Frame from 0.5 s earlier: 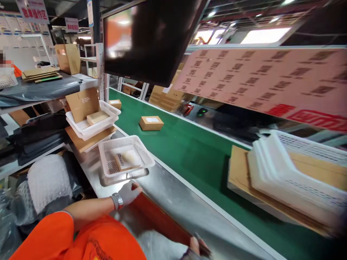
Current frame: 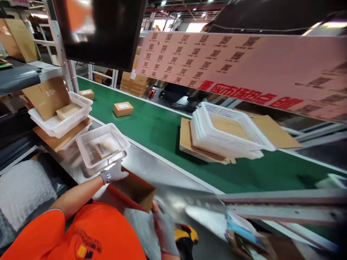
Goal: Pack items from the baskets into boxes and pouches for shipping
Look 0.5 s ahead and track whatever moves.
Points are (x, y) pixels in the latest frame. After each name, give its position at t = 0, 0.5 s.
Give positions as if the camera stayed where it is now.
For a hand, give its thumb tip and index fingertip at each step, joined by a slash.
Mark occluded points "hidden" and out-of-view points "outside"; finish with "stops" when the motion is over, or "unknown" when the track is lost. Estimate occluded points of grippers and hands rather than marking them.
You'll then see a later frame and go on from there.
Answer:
left hand: (131, 176)/(124, 163) (123, 193)/(123, 180)
right hand: (149, 198)/(149, 197) (139, 188)/(143, 185)

